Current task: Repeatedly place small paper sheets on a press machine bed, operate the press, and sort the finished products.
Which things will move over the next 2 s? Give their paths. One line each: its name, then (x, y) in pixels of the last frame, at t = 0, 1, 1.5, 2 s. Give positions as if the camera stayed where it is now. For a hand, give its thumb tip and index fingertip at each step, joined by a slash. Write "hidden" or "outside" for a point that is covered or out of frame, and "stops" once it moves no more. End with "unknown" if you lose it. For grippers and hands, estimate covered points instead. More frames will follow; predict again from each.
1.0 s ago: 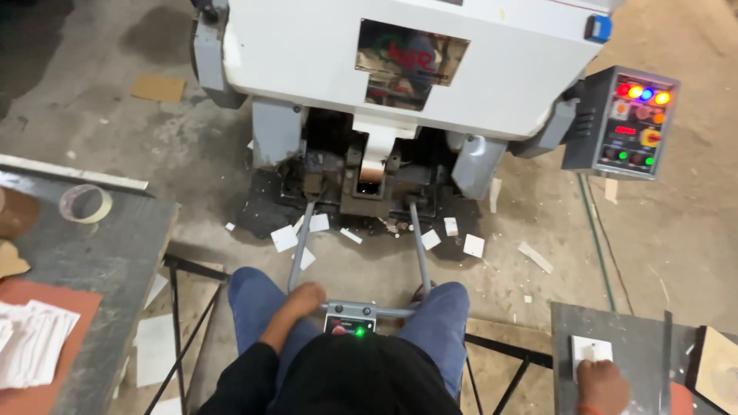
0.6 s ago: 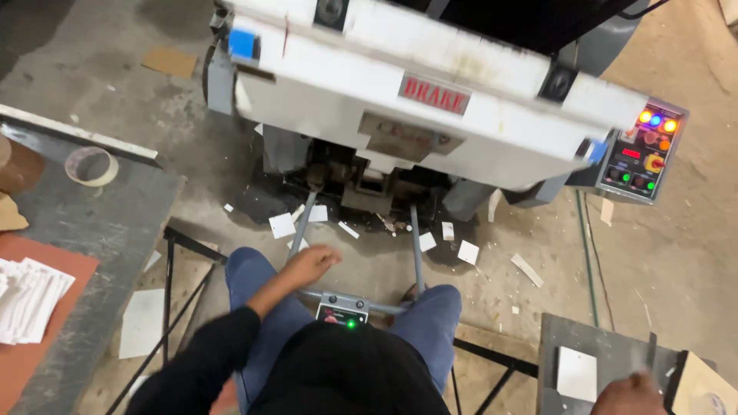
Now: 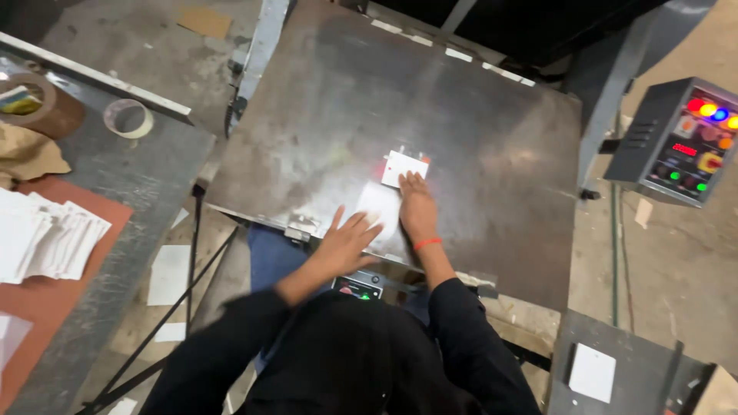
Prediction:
small white paper card: hidden hidden (603, 404) (672, 363)
left hand: (367, 257)/(377, 224) (279, 275)/(278, 274) (345, 290)/(344, 287) (364, 242)/(366, 240)
right hand: (412, 192)/(404, 174) (568, 351)/(582, 364) outside/(588, 413) (655, 381)/(658, 365)

